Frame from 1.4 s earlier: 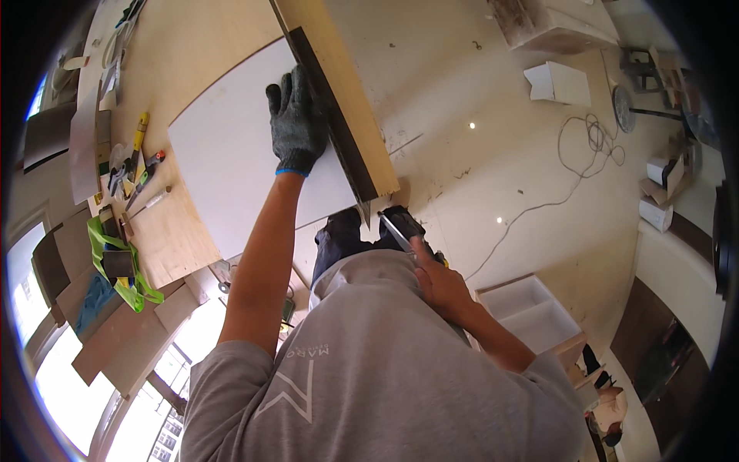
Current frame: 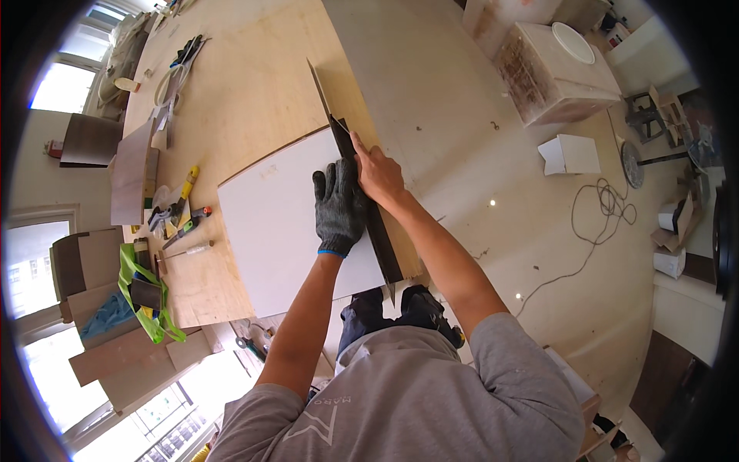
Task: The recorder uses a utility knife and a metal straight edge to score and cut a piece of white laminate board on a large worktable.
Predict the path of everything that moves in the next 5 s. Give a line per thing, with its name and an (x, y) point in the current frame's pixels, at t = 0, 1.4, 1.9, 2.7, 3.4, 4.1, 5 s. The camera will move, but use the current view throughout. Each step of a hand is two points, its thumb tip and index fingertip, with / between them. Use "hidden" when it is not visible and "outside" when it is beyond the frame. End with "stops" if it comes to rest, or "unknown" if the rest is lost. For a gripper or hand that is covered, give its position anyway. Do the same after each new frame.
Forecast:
silver utility knife: (351, 136) (371, 190) (405, 275) (421, 187) (407, 151) (394, 163) (368, 159)
left hand: (360, 188)/(351, 156) (361, 188)/(346, 157) (364, 184)/(347, 153) (373, 184)/(353, 154) (372, 181)/(352, 152) (376, 183)/(350, 153) (365, 183)/(351, 154)
right hand: (357, 155)/(354, 128) (381, 222)/(379, 188) (411, 304)/(411, 272) (430, 209)/(430, 201) (406, 168)/(409, 159) (393, 179)/(399, 162) (373, 173)/(375, 145)

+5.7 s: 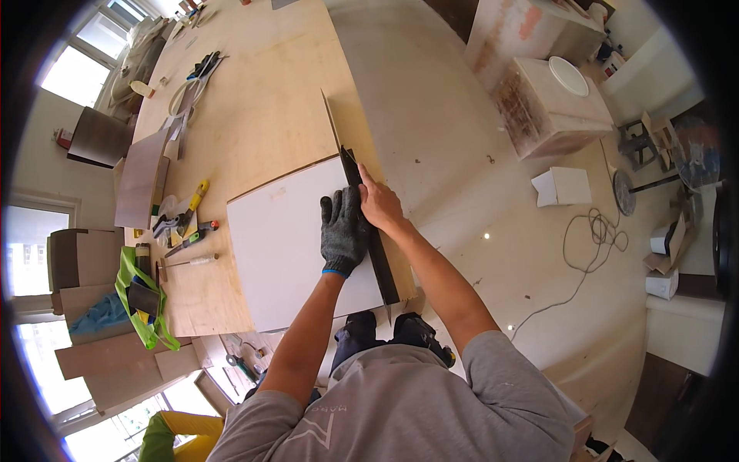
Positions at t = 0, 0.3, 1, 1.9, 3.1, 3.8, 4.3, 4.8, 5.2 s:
silver utility knife: (358, 167) (356, 166) (354, 163) (375, 239) (407, 333) (354, 173) stops
right hand: (359, 184)/(362, 160) (358, 183)/(360, 159) (358, 184)/(358, 158) (380, 264)/(382, 232) (417, 353)/(418, 325) (358, 193)/(360, 168) (358, 188)/(358, 162) stops

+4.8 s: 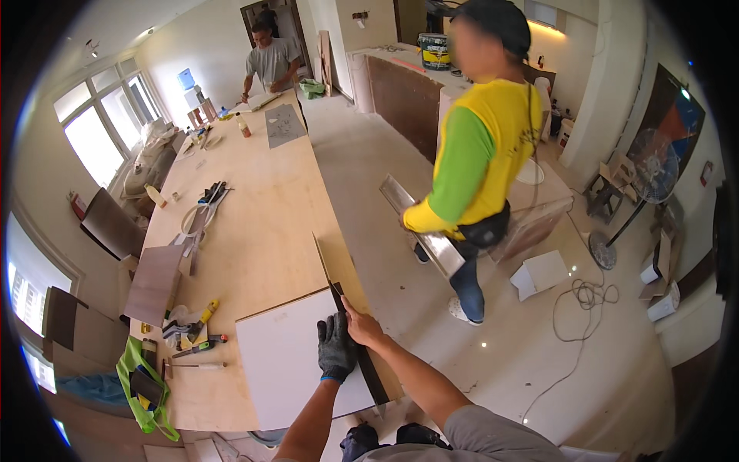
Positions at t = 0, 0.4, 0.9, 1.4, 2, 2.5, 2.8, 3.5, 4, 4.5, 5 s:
silver utility knife: (342, 298) (345, 298) (347, 299) (350, 300) (350, 299) (351, 302) (348, 304) (341, 295) (341, 295) (340, 295) (349, 313)
right hand: (346, 313)/(346, 292) (348, 313)/(346, 292) (351, 313)/(348, 292) (352, 314)/(349, 292) (353, 313)/(350, 294) (350, 311)/(350, 291) (347, 314)/(349, 295) (344, 308)/(345, 289) (343, 308)/(344, 290) (342, 306)/(344, 287) (354, 329)/(352, 308)

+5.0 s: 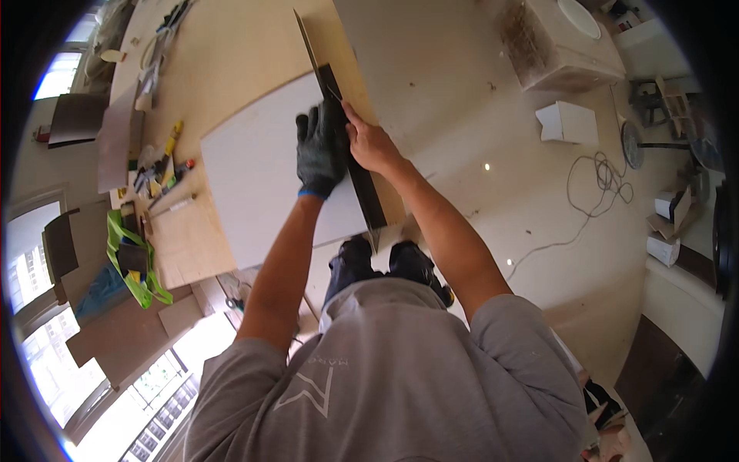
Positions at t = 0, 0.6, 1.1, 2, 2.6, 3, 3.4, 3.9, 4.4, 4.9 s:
silver utility knife: (342, 104) (378, 205) (406, 251) (332, 84) (333, 80) (332, 85) (347, 110) (363, 149) (384, 229) (398, 205)
right hand: (348, 124)/(346, 97) (387, 235)/(387, 202) (414, 275)/(413, 242) (338, 103)/(335, 78) (337, 98)/(336, 73) (337, 102)/(336, 77) (351, 126)/(348, 99) (371, 173)/(368, 144) (390, 252)/(391, 220) (407, 232)/(406, 202)

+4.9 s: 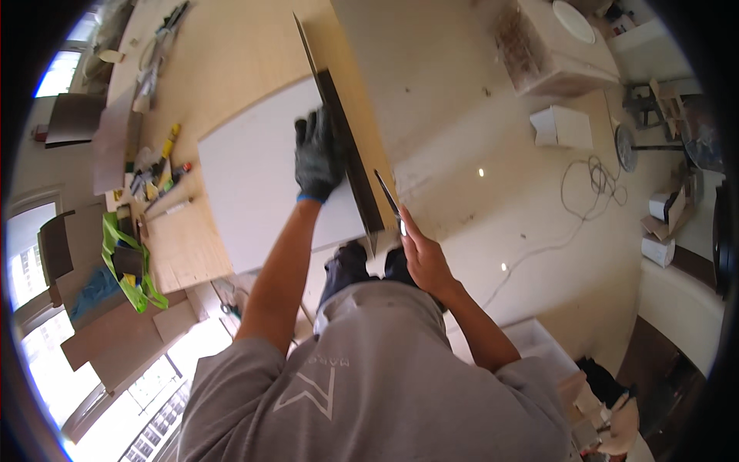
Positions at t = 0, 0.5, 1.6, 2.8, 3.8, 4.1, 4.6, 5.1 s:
silver utility knife: (396, 210) (332, 86) (406, 270) (330, 92) (335, 83) (335, 84) (338, 85) (339, 95)
right hand: (405, 237)/(403, 207) (334, 103)/(335, 80) (416, 293)/(415, 263) (334, 106)/(333, 84) (338, 100)/(336, 79) (339, 100)/(337, 79) (340, 102)/(339, 81) (345, 114)/(342, 93)

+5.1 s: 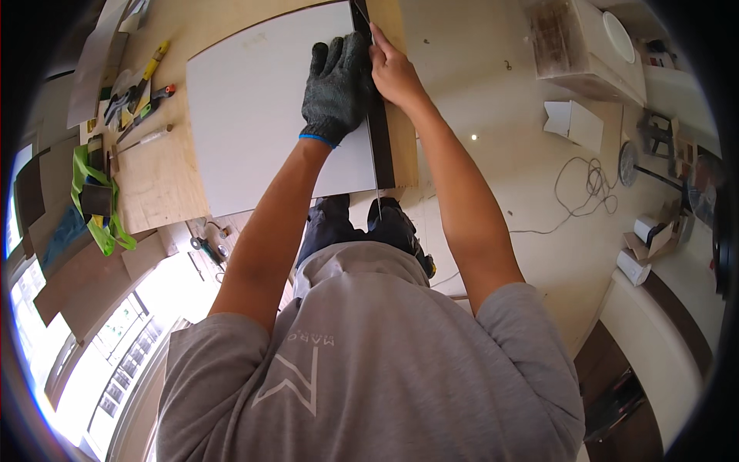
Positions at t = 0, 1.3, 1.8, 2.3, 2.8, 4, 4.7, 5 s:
silver utility knife: (369, 24) (361, 18) (364, 15) (368, 16) (383, 201) (409, 210) (408, 216) (396, 220)
right hand: (372, 46)/(373, 24) (362, 34)/(366, 12) (364, 32)/(366, 12) (369, 33)/(370, 13) (389, 227)/(391, 197) (422, 227)/(413, 219) (420, 232)/(412, 231) (408, 235)/(405, 229)

